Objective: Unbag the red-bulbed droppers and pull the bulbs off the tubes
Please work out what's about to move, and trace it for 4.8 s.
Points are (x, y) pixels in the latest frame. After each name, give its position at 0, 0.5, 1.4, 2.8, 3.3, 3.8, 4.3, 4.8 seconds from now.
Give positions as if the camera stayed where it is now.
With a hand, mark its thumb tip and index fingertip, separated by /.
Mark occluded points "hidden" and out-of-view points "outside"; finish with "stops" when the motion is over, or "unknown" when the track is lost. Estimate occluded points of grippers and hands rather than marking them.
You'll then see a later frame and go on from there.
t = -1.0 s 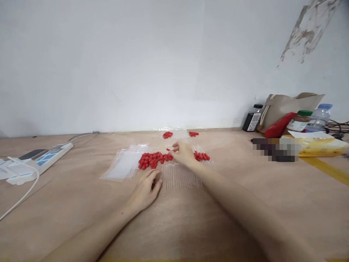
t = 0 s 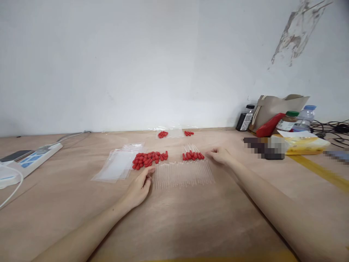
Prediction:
red rubber dropper bulb: (202, 156) (203, 155) (185, 180) (199, 167) (196, 166) (172, 149) (166, 153) (166, 153)
clear glass dropper tube: (196, 148) (196, 148) (175, 179) (154, 170) (154, 172) (154, 177) stops
left hand: (149, 178)/(156, 169) (147, 178)/(153, 169) (169, 184)/(174, 178) (145, 178)/(155, 169) (149, 177)/(154, 173) (151, 174)/(154, 173) stops
right hand: (207, 153)/(210, 157) (200, 154)/(203, 156) (186, 182)/(182, 178) (202, 171)/(198, 168) (202, 171)/(196, 167) (171, 150)/(170, 150) (181, 145)/(182, 147) unknown

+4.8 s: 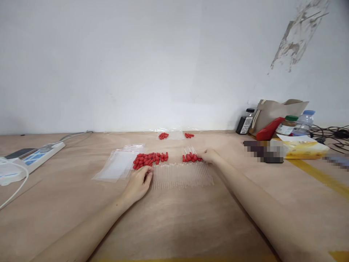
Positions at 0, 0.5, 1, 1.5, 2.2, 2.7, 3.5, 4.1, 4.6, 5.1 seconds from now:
red rubber dropper bulb: (203, 156) (204, 156) (197, 170) (187, 189) (185, 197) (202, 176) (173, 153) (166, 152) (167, 154) (167, 154)
clear glass dropper tube: (197, 149) (198, 149) (185, 166) (176, 189) (174, 195) (152, 166) (153, 174) (152, 177) (152, 177) hidden
left hand: (151, 173)/(153, 173) (151, 173)/(153, 174) (158, 177)/(162, 165) (174, 188)/(176, 187) (172, 194)/(173, 195) (146, 172)/(152, 167) (153, 176)/(155, 175) (150, 174)/(152, 176) (151, 174)/(153, 174) (147, 169)/(149, 167)

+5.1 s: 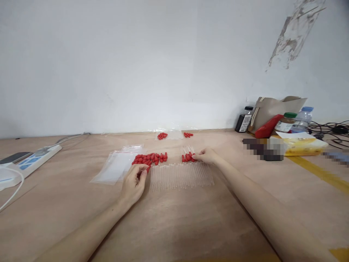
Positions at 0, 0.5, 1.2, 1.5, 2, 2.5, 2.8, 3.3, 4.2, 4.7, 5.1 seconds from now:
red rubber dropper bulb: (195, 157) (195, 166) (185, 189) (183, 194) (196, 183) (190, 171) (177, 153) (162, 154) hidden hidden hidden
clear glass dropper tube: (191, 149) (187, 157) (175, 189) (174, 194) (157, 176) (154, 169) (156, 169) hidden hidden hidden hidden
left hand: (146, 171)/(148, 169) (155, 176)/(157, 163) (174, 189)/(177, 186) (171, 191)/(175, 192) (154, 179)/(158, 176) (151, 172)/(157, 168) (154, 174)/(159, 172) (161, 186)/(163, 174) (162, 191)/(163, 175) stops
right hand: (193, 157)/(200, 159) (198, 168)/(199, 169) (187, 191)/(185, 185) (187, 195)/(188, 195) (199, 187)/(194, 183) (193, 175)/(192, 172) (176, 155)/(177, 153) (158, 153)/(161, 152) (198, 150)/(198, 152) (196, 157)/(194, 157) (196, 158)/(194, 155)

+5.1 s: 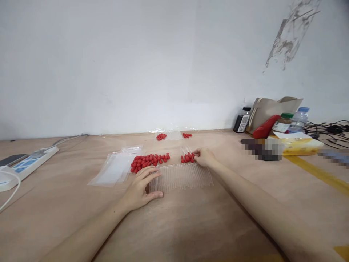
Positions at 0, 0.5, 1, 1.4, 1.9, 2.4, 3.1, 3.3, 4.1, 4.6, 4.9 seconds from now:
red rubber dropper bulb: (194, 155) (202, 152) (191, 186) (186, 188) (187, 197) (204, 182) (177, 154) (164, 153) hidden hidden hidden
clear glass dropper tube: (189, 149) (195, 144) (178, 187) (175, 188) (176, 195) (161, 179) (149, 174) (151, 175) (153, 178) (153, 178) hidden
red rubber dropper bulb: hidden hidden hidden hidden hidden hidden hidden hidden (190, 156) (191, 157) (194, 150)
left hand: (161, 193)/(163, 175) (158, 181)/(161, 167) (172, 196)/(178, 186) (172, 189)/(175, 187) (172, 193)/(175, 194) (155, 183)/(160, 181) (146, 178)/(152, 174) (149, 180)/(154, 175) (154, 182)/(158, 175) (148, 177)/(153, 170) (151, 178)/(155, 169)
right hand: (196, 159)/(193, 156) (205, 156)/(205, 150) (201, 185)/(201, 184) (196, 193)/(190, 185) (190, 196)/(190, 195) (203, 184)/(200, 183) (174, 156)/(176, 156) (162, 152)/(164, 152) (191, 151)/(194, 151) (190, 153)/(192, 151) (193, 151)/(194, 147)

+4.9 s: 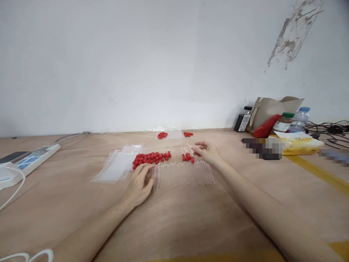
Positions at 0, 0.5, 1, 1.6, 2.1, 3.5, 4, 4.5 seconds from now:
red rubber dropper bulb: (196, 148) (189, 185) (186, 189) (187, 195) (196, 177) (170, 154) stops
clear glass dropper tube: (189, 145) (177, 185) (177, 189) (177, 194) (158, 168) hidden hidden hidden
red rubber dropper bulb: (193, 159) (193, 159) (193, 159) (193, 159) (193, 159) (214, 148) (210, 146) (203, 141)
clear glass dropper tube: hidden (208, 152) (208, 152) (208, 152) (208, 152) (204, 146) (207, 147) (201, 143)
left hand: (153, 175)/(157, 167) (168, 186)/(174, 178) (174, 189)/(178, 188) (173, 193)/(176, 193) (155, 173)/(162, 164) (168, 191)/(169, 179) stops
right hand: (194, 149)/(195, 146) (196, 189)/(190, 186) (189, 191)/(184, 188) (193, 195)/(189, 198) (202, 181)/(194, 174) (209, 143)/(209, 141) (208, 147)/(210, 148) (201, 140)/(203, 140)

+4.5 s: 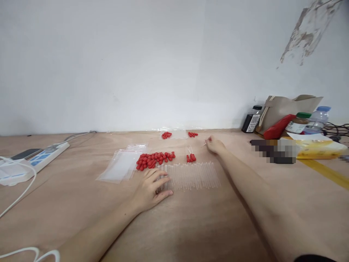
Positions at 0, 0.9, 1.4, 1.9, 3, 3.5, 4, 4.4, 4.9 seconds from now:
red rubber dropper bulb: (208, 142) (178, 187) (180, 199) (182, 206) (145, 155) (140, 144) (148, 154) (148, 155) hidden
clear glass dropper tube: (206, 143) (191, 190) (189, 199) (192, 205) (192, 174) (183, 174) (182, 178) hidden hidden
left hand: (171, 192)/(172, 180) (176, 193)/(179, 178) (182, 199)/(179, 196) (182, 204)/(176, 204) (147, 163)/(150, 157) (142, 145)/(139, 141) (154, 155)/(152, 154) (155, 153)/(154, 152) (155, 150)/(153, 150)
right hand: (206, 141)/(208, 141) (196, 188)/(192, 187) (193, 198)/(192, 198) (194, 204)/(196, 204) (200, 179)/(194, 175) (184, 173)/(184, 175) (177, 183)/(180, 178) (179, 182)/(182, 176) (191, 155)/(196, 155)

